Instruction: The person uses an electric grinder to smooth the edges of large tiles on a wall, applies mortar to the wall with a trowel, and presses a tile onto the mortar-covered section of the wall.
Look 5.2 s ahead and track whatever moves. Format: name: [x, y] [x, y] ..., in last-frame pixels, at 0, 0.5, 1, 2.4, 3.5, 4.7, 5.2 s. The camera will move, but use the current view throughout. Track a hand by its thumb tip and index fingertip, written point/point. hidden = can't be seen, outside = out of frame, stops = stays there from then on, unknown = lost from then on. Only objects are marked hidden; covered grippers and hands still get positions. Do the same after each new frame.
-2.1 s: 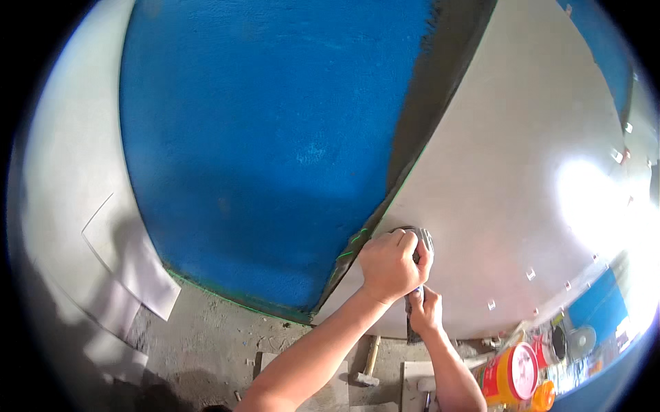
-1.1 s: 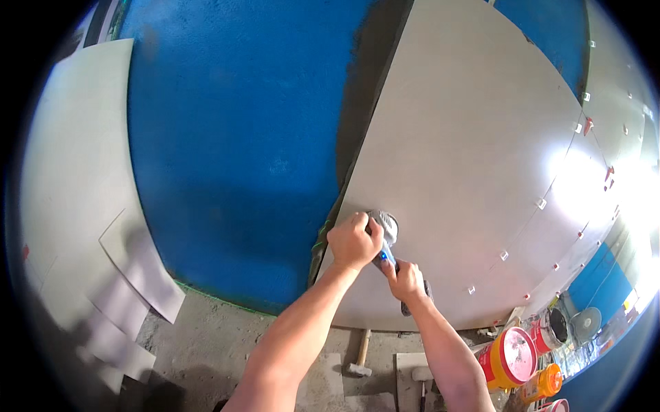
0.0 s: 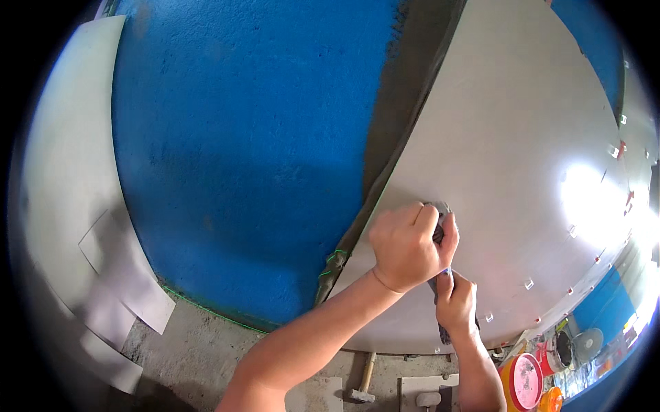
blue and grey cordless tile power tool: [441, 263] [465, 228] [494, 167] [496, 245] [480, 288] [446, 315] [426, 300]
left hand: [447, 214]/[428, 234] [472, 171]/[453, 189] [500, 99]/[480, 116] [523, 204]/[513, 209] [511, 265]/[504, 269] [476, 295]/[465, 296] unknown
right hand: [437, 273]/[442, 287] [461, 240]/[462, 259] [497, 176]/[494, 219] [491, 251]/[467, 268] [469, 292]/[444, 304] [441, 317]/[418, 325] [421, 312]/[410, 318]

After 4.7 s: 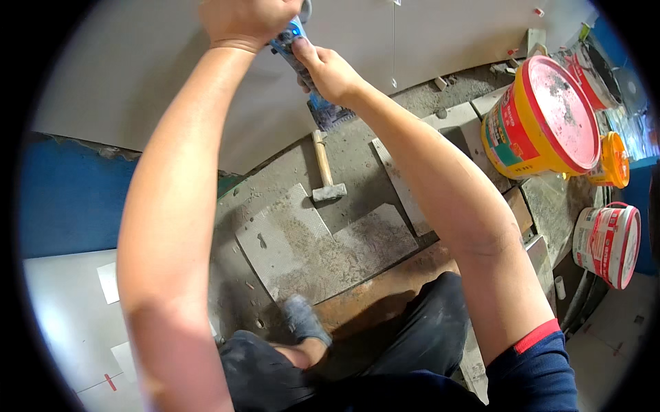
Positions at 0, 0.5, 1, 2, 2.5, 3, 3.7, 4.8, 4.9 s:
blue and grey cordless tile power tool: [291, 33] [276, 38] [298, 32] [343, 74] [343, 97] [336, 96] [300, 60] outside outside
right hand: [291, 41]/[295, 71] [278, 56]/[286, 70] [296, 56]/[309, 66] [346, 95]/[370, 95] [347, 118]/[372, 109] [341, 116]/[372, 108] [303, 92]/[339, 91] outside/[358, 18] outside/[359, 7]

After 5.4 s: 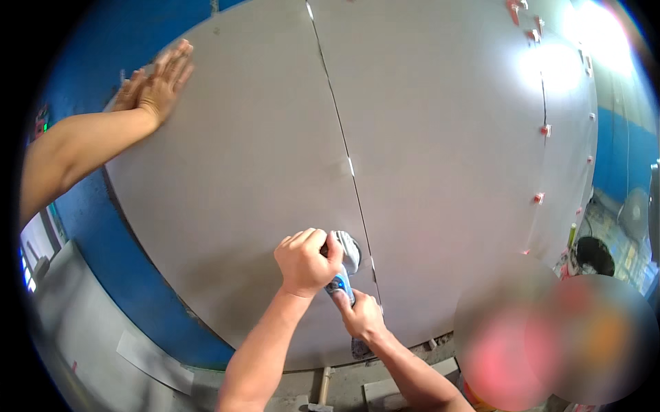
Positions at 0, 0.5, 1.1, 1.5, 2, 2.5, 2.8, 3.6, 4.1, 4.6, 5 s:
blue and grey cordless tile power tool: [340, 278] [303, 241] [263, 84] [343, 319] [405, 401] outside outside [412, 391] [414, 365] [416, 371] [416, 371]
left hand: [324, 236]/[316, 251] [268, 188]/[260, 211] [232, 17]/[228, 41] [246, 203]/[233, 198] [342, 277]/[296, 244] [345, 275]/[299, 246] [326, 296]/[308, 272] outside outside [257, 379]/[257, 382] [369, 390]/[374, 384]
right hand: [329, 294]/[341, 301] [296, 253]/[323, 275] [243, 71]/[286, 131] [354, 329]/[366, 350] outside outside outside [412, 408]/[418, 407] [409, 379]/[411, 377] [436, 404]/[440, 405] [535, 410]/outside

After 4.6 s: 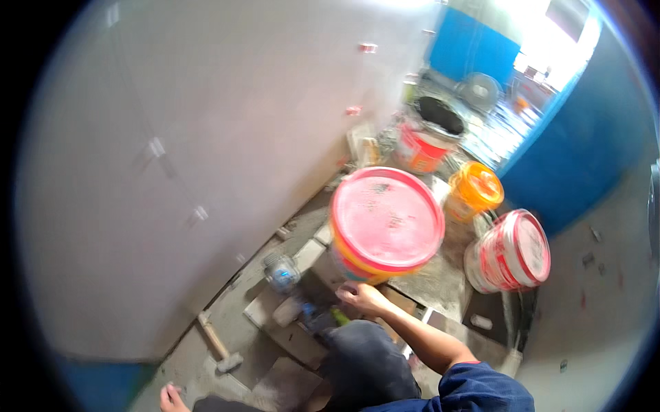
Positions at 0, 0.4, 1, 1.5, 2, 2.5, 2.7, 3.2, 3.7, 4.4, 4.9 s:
green-handled mortar trowel: [409, 93] [409, 93] [409, 93] [409, 93] [409, 93] [461, 121] [461, 138] [439, 104] hidden hidden hidden
left hand: [170, 384]/[174, 385] [261, 318]/[260, 309] [366, 218]/[345, 216] [362, 226]/[339, 220] [332, 248]/[306, 242] [332, 250]/[312, 252] [344, 236]/[321, 239] [312, 387]/[314, 397] outside unknown
right hand: [338, 294]/[342, 292] [450, 258]/[447, 261] [449, 242]/[450, 243] [443, 247]/[449, 244] [422, 125]/[428, 104] [462, 138]/[472, 146] [461, 164]/[465, 164] [441, 161]/[432, 174] unknown

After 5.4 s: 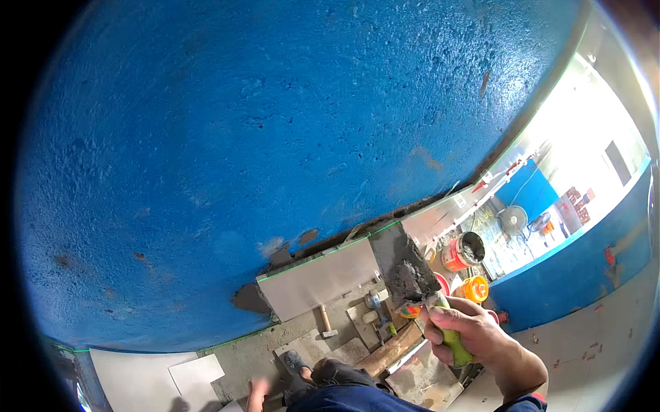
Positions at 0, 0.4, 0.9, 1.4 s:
green-handled mortar trowel: [409, 273] [391, 313] [367, 346] [301, 365]
left hand: [266, 381]/[267, 384] [266, 378]/[267, 382] [254, 399]/[255, 402] [189, 336]/[190, 337]
right hand: [436, 309]/[427, 318] [387, 347]/[382, 359] [380, 354]/[372, 360] [304, 398]/[306, 396]

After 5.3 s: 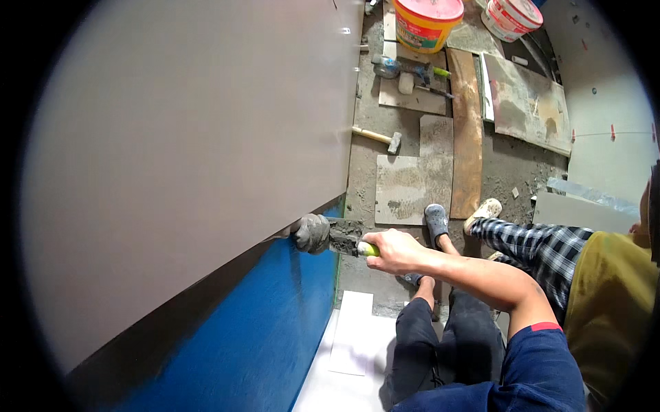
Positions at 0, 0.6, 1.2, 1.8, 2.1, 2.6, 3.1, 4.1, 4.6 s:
green-handled mortar trowel: [335, 237] [326, 276] hidden hidden hidden hidden [367, 260] [327, 221] [289, 252]
right hand: [370, 261]/[371, 247] [386, 305]/[384, 288] unknown

